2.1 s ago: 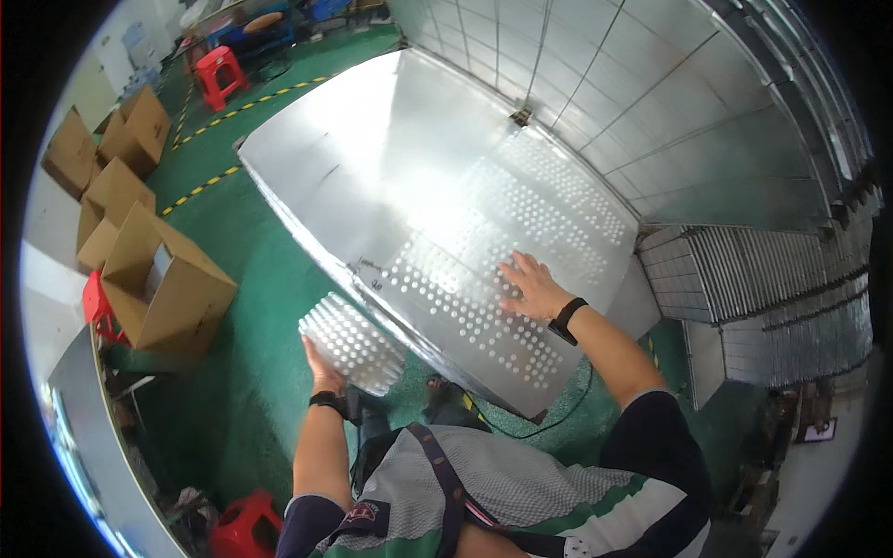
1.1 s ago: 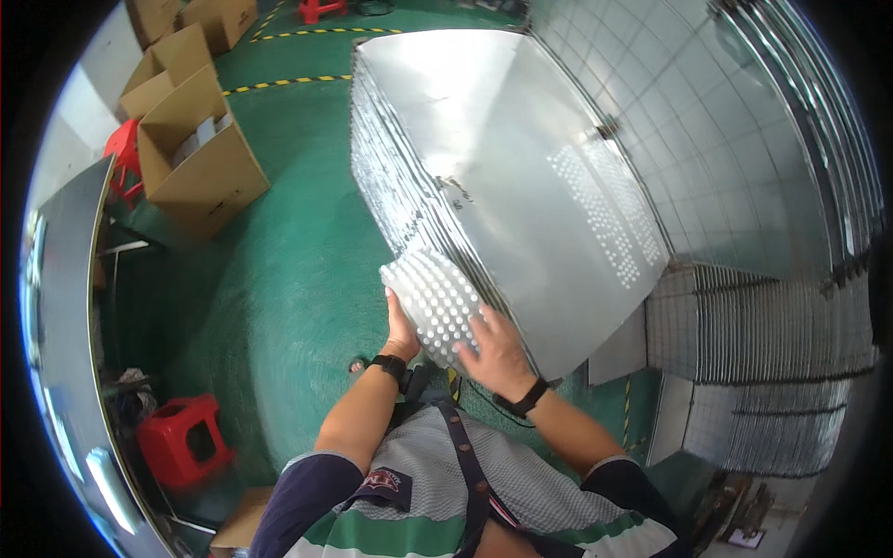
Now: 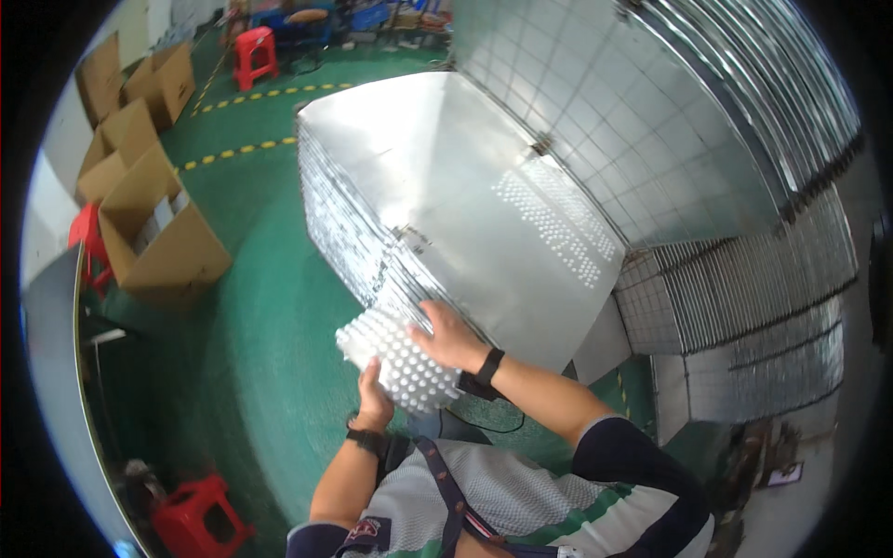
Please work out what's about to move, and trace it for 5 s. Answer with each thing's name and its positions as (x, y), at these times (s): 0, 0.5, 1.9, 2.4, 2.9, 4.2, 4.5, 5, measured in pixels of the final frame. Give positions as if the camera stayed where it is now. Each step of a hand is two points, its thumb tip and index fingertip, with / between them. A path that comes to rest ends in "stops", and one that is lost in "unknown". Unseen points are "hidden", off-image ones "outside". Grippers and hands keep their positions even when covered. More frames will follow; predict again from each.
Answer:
stack of clear white-dotted sheets: (398, 359) (396, 351) (414, 325) (396, 342) (390, 346) (375, 359) (362, 365) (391, 348)
clear white-dotted sheet: (554, 223) (552, 220) (429, 312) hidden hidden hidden hidden hidden
clear white-dotted sheet: hidden hidden hidden hidden (558, 213) (558, 213) (552, 229) (450, 275)
hinged metal rack tray: (460, 202) (460, 202) (460, 202) (482, 220) (629, 140) (619, 127) stops
left hand: (376, 358)/(386, 346) (358, 344)/(373, 338) (380, 324)/(401, 328) (353, 326)/(381, 320) (350, 326)/(379, 320) (338, 343)/(365, 336) (330, 356)/(354, 349) (363, 342)/(385, 337)
right hand: (413, 330)/(425, 310) (528, 227)/(538, 212) (435, 363)/(433, 328) (520, 351)/(519, 324) (571, 243)/(584, 219) (493, 270)/(501, 242) (539, 225)/(558, 212) (439, 321)/(467, 288)

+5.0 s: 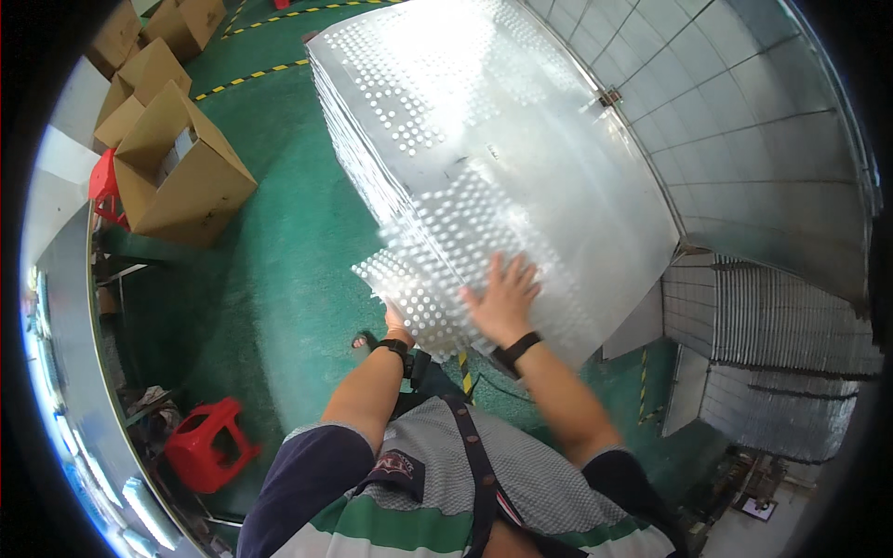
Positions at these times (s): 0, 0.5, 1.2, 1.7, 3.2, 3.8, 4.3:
stack of clear white-dotted sheets: (412, 300) (413, 292) (303, 226) (321, 177) (303, 182) (337, 179) (336, 177)
clear white-dotted sheet: (481, 251) (421, 283) hidden hidden hidden hidden hidden
clear white-dotted sheet: (513, 53) (513, 53) (513, 53) (513, 53) (471, 69) (377, 103) hidden
hinged metal rack tray: (516, 167) (516, 167) (516, 167) (516, 167) (516, 167) (516, 167) (494, 143)
left hand: (381, 292)/(407, 285) (389, 284)/(414, 278) (274, 201)/(309, 191) (288, 168)/(318, 162) (343, 176)/(365, 194) (309, 166)/(337, 164) (319, 164)/(344, 163)
right hand: (464, 291)/(503, 255) (442, 334)/(443, 296) (386, 149)/(417, 119) (414, 103)/(446, 79) (447, 79)/(487, 66) (365, 153)/(392, 114) (386, 215)/(414, 175)

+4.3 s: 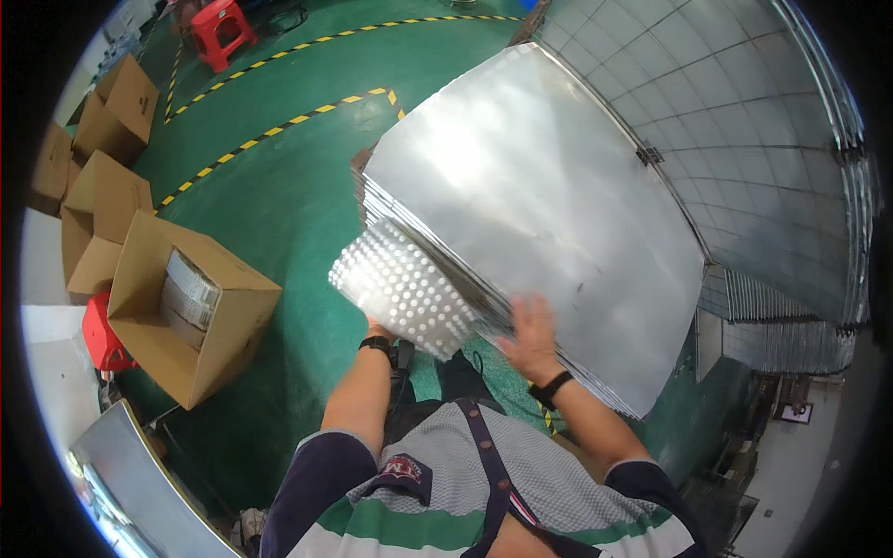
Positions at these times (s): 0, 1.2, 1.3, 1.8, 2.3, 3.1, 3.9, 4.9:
stack of clear white-dotted sheets: (402, 290) (407, 296) (408, 294) (415, 289) (410, 294) (401, 301) (415, 314) (509, 390)
clear white-dotted sheet: hidden (476, 220) (463, 234) (436, 244) hidden hidden hidden hidden
clear white-dotted sheet: hidden (539, 120) (539, 120) (539, 120) (539, 120) (446, 216) (420, 318) hidden
hinged metal rack tray: (544, 216) (708, 108) stops
right hand: (498, 340)/(514, 299) (491, 254)/(503, 209) (481, 270)/(495, 222) (474, 309)/(469, 271) (501, 242)/(504, 201) (462, 265)/(484, 221) (460, 378)/(461, 344) (507, 388)/(514, 369)

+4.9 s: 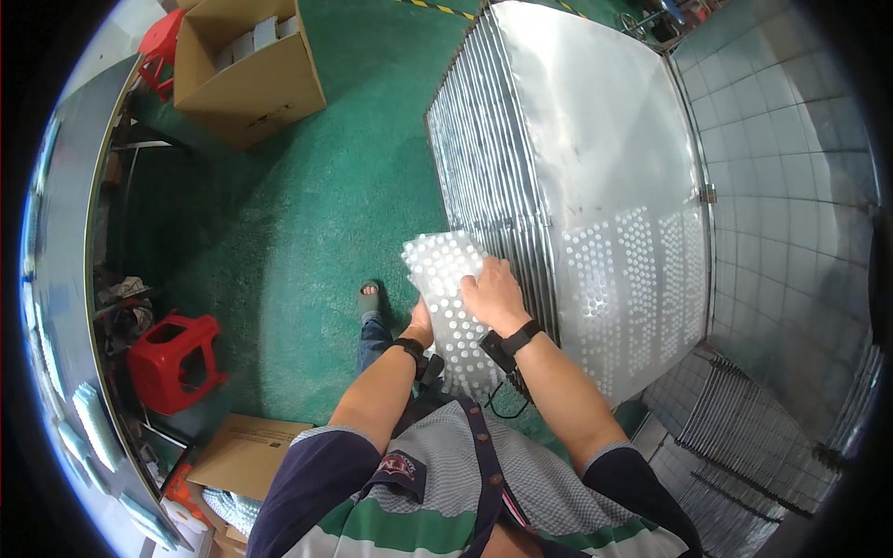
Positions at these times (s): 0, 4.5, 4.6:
stack of clear white-dotted sheets: (458, 310) (468, 268) (462, 237)
right hand: (468, 279)/(487, 270) (442, 328)/(485, 291) (433, 320)/(499, 274)

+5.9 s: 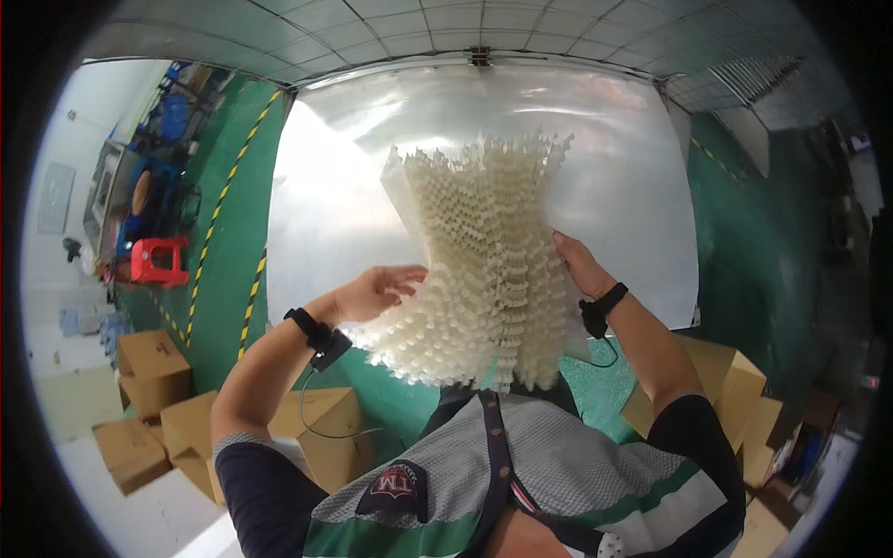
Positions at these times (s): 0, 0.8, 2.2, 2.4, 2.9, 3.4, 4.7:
stack of clear white-dotted sheets: (477, 265) (489, 265) (759, 463) (759, 469) (739, 411) (724, 399) (716, 374)
left hand: (400, 294)/(420, 260) (432, 322)/(452, 281) (749, 461)/(760, 447) (747, 458)/(756, 453) (728, 376)/(714, 380) (709, 360)/(693, 367) (710, 339)/(693, 340)
right hand: (553, 233)/(536, 232) (554, 266)/(550, 240) unknown

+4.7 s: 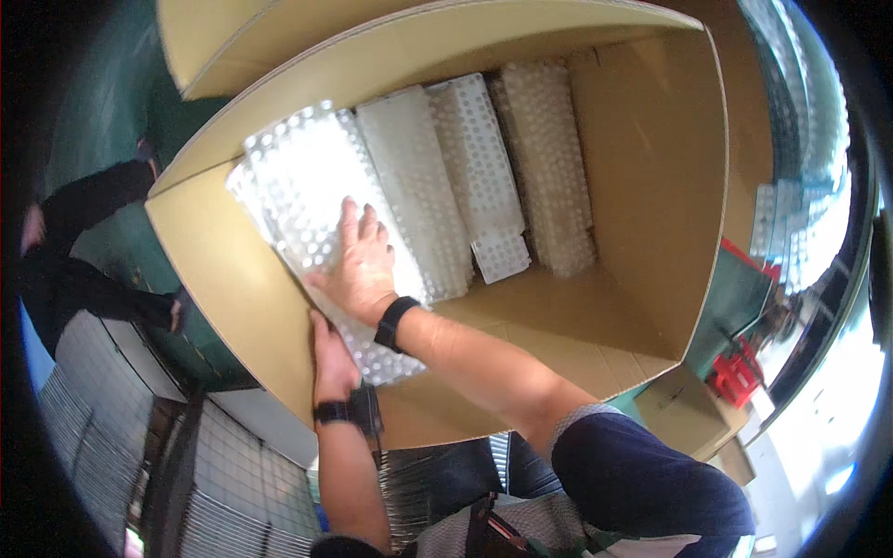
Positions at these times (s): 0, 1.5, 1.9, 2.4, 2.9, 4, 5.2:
stack of clear white-dotted sheets: (328, 230) (352, 241) (365, 243) (311, 310) (311, 310) hidden hidden
clear white-dotted sheet: hidden hidden hidden hidden hidden (497, 541) (550, 518)
hinged metal rack tray: (483, 535) (483, 535) (483, 535) (483, 535) (483, 535) outside outside
left hand: (314, 308)/(348, 300) (318, 200)/(268, 166) (358, 264)/(311, 218) (367, 515)/(336, 505) (524, 554)/(504, 539) (542, 528)/(541, 512) (556, 495)/(544, 487)
right hand: (314, 281)/(358, 200) (406, 248)/(408, 264) (492, 215)/(498, 233) (479, 430)/(489, 400) (477, 487)/(475, 473) outside (485, 543)/(470, 545)

